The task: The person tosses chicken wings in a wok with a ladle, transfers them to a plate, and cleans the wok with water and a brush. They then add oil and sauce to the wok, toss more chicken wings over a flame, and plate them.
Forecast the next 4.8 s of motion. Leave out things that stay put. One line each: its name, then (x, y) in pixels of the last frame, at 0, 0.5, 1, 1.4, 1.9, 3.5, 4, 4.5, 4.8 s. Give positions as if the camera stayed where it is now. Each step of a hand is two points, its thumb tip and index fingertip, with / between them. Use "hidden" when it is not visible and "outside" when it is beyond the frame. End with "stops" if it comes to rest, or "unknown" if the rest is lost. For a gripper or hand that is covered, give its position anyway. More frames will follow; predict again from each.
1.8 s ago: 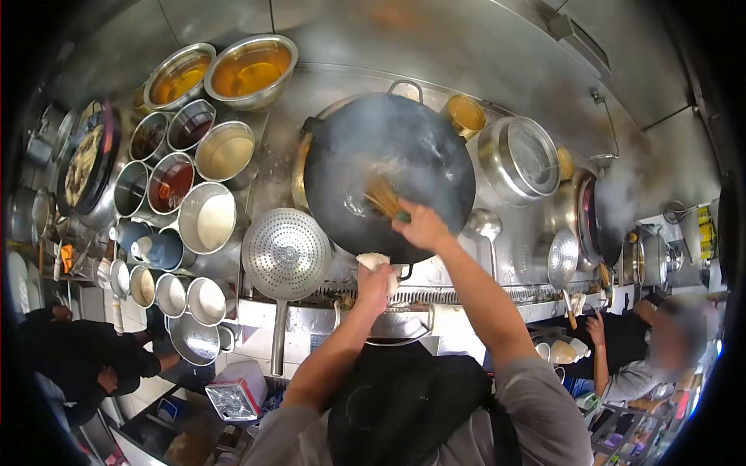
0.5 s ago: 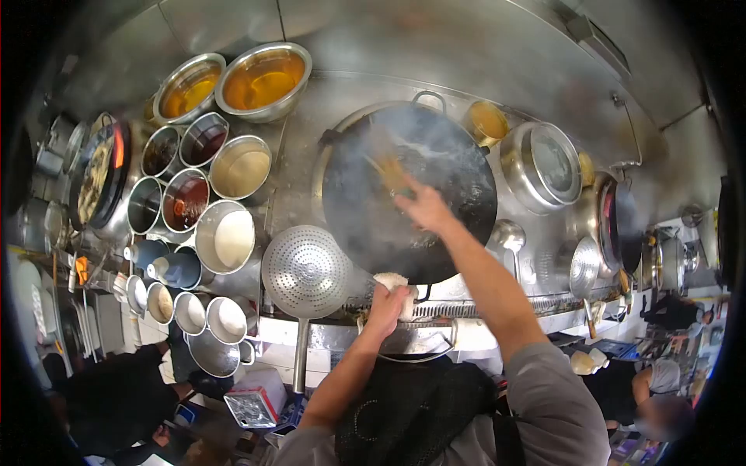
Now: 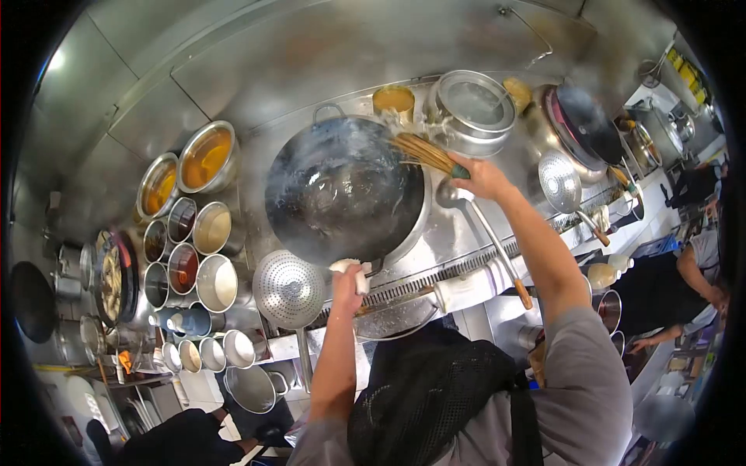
large black wok: (345, 192) (347, 210) (353, 211) (371, 188) (391, 176) (362, 188) (341, 193) stops
bamboo wok brush: (432, 155) (499, 265) (500, 273) (506, 274) (406, 262) (412, 245) (306, 180) (362, 115) (335, 246)
white cloth: (352, 273) (374, 295) (395, 301) (403, 296) (383, 286) (363, 289) (353, 267) stops
left hand: (359, 263)/(356, 257) (374, 285)/(368, 282) (392, 292)/(379, 288) (403, 290)/(384, 286) (390, 287)/(370, 274) (374, 286)/(361, 276) (361, 264)/(350, 259) (357, 265)/(348, 261) (352, 264)/(348, 260)
right hand: (455, 180)/(451, 149) (504, 291)/(517, 261) (504, 301)/(513, 275) (510, 298)/(520, 274) (433, 290)/(430, 255) (444, 248)/(430, 223) (324, 195)/(322, 165) (385, 146)/(385, 122) (367, 232)/(352, 216)

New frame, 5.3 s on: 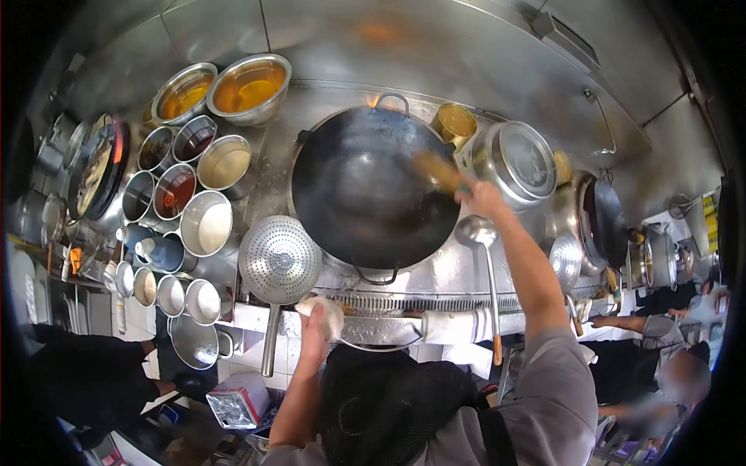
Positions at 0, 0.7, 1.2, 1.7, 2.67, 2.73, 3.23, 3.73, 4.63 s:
bamboo wok brush: (443, 174) (444, 308) stops
white cloth: (323, 313) (312, 324) stops
long steel ladle: (491, 277) (492, 263) (506, 241) (271, 123) (421, 274) (405, 255) (428, 221) (409, 256) (443, 234)
small steel bowl: hidden hidden hidden hidden outside outside outside outside (346, 239)
left hand: (319, 305)/(313, 293) (309, 329)/(281, 318) (294, 364)/(276, 358) (281, 383)/(278, 382) (289, 402)/(282, 395) (301, 408)/(293, 401) outside outside (329, 259)/(326, 247)
right hand: (457, 199)/(461, 177) (486, 291)/(500, 273) (500, 266)/(509, 251) (293, 164)/(302, 133) (457, 312)/(455, 284) (445, 292)/(438, 265) (433, 252)/(432, 237) (460, 255)/(458, 255) (472, 296)/(470, 267)

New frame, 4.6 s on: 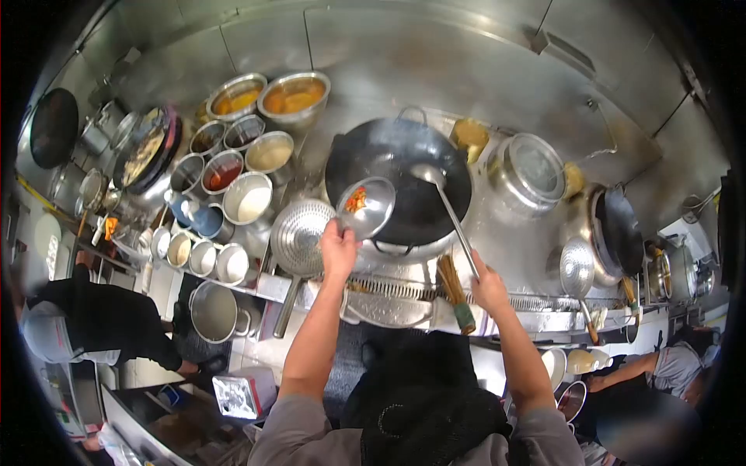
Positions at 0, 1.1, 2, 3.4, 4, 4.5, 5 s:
long steel ladle: (450, 213) (471, 184) (449, 198) (428, 231) (450, 216) (410, 237) (432, 224)
small steel bowl: (366, 209) (391, 162) outside stops
plastic tub of red sauce: outside outside outside (270, 417) (344, 202) (365, 184) (376, 184)
left hand: (350, 226)/(349, 216) (352, 181)/(345, 174) outside (283, 439)/(278, 437) (320, 212)/(321, 219) (355, 187)/(350, 194) (365, 186)/(360, 192)
right hand: (478, 276)/(475, 246) (516, 242)/(509, 216) (480, 232)/(478, 217) (471, 273)/(464, 252) (484, 297)/(484, 270) (437, 293)/(436, 273) (461, 276)/(454, 259)

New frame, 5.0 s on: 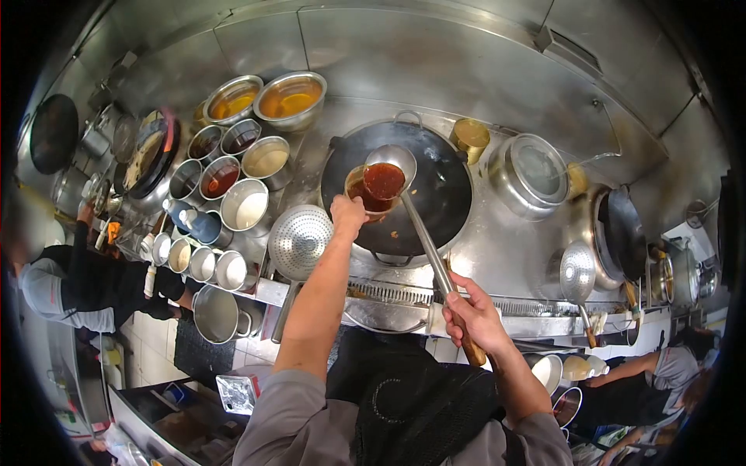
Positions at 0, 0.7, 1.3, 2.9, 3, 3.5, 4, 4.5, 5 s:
long steel ladle: (424, 239) (445, 220) (453, 233) (425, 222) (412, 248) (446, 240) (442, 210) (477, 224) (470, 213)
plastic tub of red sauce: (371, 192) (348, 204) (265, 464) outside stops
medium steel bowl: outside outside outside outside outside outside (330, 249) (372, 176) (326, 201)
batch of fried chicken wings: outside outside outside outside outside outside (337, 249) (383, 190) (408, 210)
left hand: (359, 194)/(355, 200) (332, 221)/(335, 225) outside outside outside outside (333, 281)/(323, 267) (367, 196)/(364, 190) (320, 240)/(309, 232)
right hand: (451, 293)/(446, 274) (471, 271)/(465, 254) (488, 240)/(481, 237) (449, 238)/(445, 235) (438, 251)/(437, 253) (462, 263)/(459, 247) (471, 258)/(465, 233) (526, 275)/(509, 250) (503, 263)/(496, 235)

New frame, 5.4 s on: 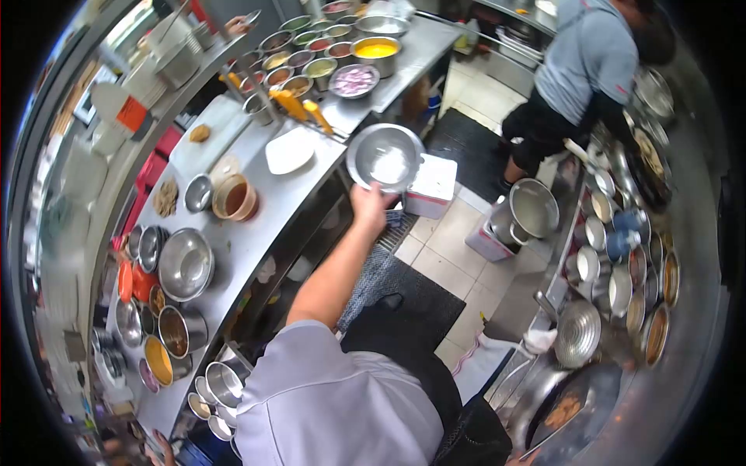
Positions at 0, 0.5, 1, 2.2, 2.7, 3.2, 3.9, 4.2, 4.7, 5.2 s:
large black wok: (575, 414) (575, 414) (575, 414) (580, 405) (570, 411) (561, 409) (557, 404) (562, 408) (563, 406) (571, 408)
white cloth: (539, 340) (539, 340) (539, 340) (556, 391) (545, 401) (524, 395) (517, 392) (538, 399) (524, 397) (546, 406)
long steel ladle: (557, 430) (552, 431) (546, 433) (544, 438) (530, 450) (528, 435) (527, 434) (522, 455) (527, 432) (537, 441)
medium steel bowl: (385, 158) (205, 154) hidden hidden hidden hidden hidden hidden hidden hidden
batch of fried chicken wings: (563, 411) (563, 411) (559, 407) (570, 394) (572, 410) (571, 405) (580, 407) (571, 411) (584, 408) (575, 408)
left hand: (379, 177)/(376, 169) (212, 158)/(214, 160) (461, 221)/(459, 219) (560, 393)/(553, 396) (545, 404)/(544, 404) (527, 395)/(526, 395) (519, 396)/(519, 395) (538, 403)/(536, 403) (526, 401)/(527, 399) (547, 409)/(544, 409)
right hand: (524, 447)/(542, 444) (519, 435)/(536, 431) (508, 463)/(529, 453) (503, 458)/(513, 460) outside outside/(497, 463) (479, 462)/(497, 461) outside (482, 457)/(499, 458) outside

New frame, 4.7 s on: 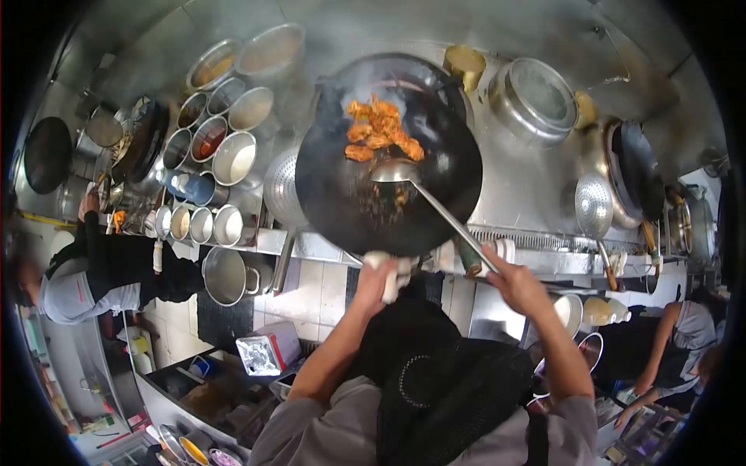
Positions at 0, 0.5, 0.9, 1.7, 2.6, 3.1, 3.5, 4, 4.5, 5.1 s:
large black wok: (389, 170) (388, 151) (387, 154) (398, 155) (395, 115) (384, 113) (384, 115) (380, 121) (398, 165) (397, 180)
white cloth: (389, 273) (389, 230) (391, 246) (395, 244) (394, 192) (381, 187) (384, 189) (369, 198) (405, 262) (392, 265)
long steel ladle: (441, 212) (447, 200) (441, 224) (450, 226) (476, 170) (326, 57) (276, 55) (438, 139) (447, 198) (458, 233)
batch of fried chicken wings: (381, 129) (383, 151) (383, 150) (397, 157) (393, 134) (375, 125) (375, 125) (377, 131) (384, 133) (389, 127)
left hand: (396, 254)/(395, 246) (398, 207)/(399, 210) (398, 234)/(399, 229) (401, 231)/(403, 229) (404, 181)/(404, 180) (400, 184)/(395, 181) (403, 180)/(391, 182) (388, 187)/(388, 184) (404, 250)/(405, 249) (397, 246)/(398, 243)
right hand: (493, 263)/(488, 236) (506, 248)/(497, 218) (500, 285)/(495, 254) (513, 280)/(506, 252) (508, 256)/(512, 225) (368, 98)/(364, 76) (301, 62)/(297, 50) (472, 207)/(476, 180) (497, 257)/(491, 231) (527, 273)/(512, 241)

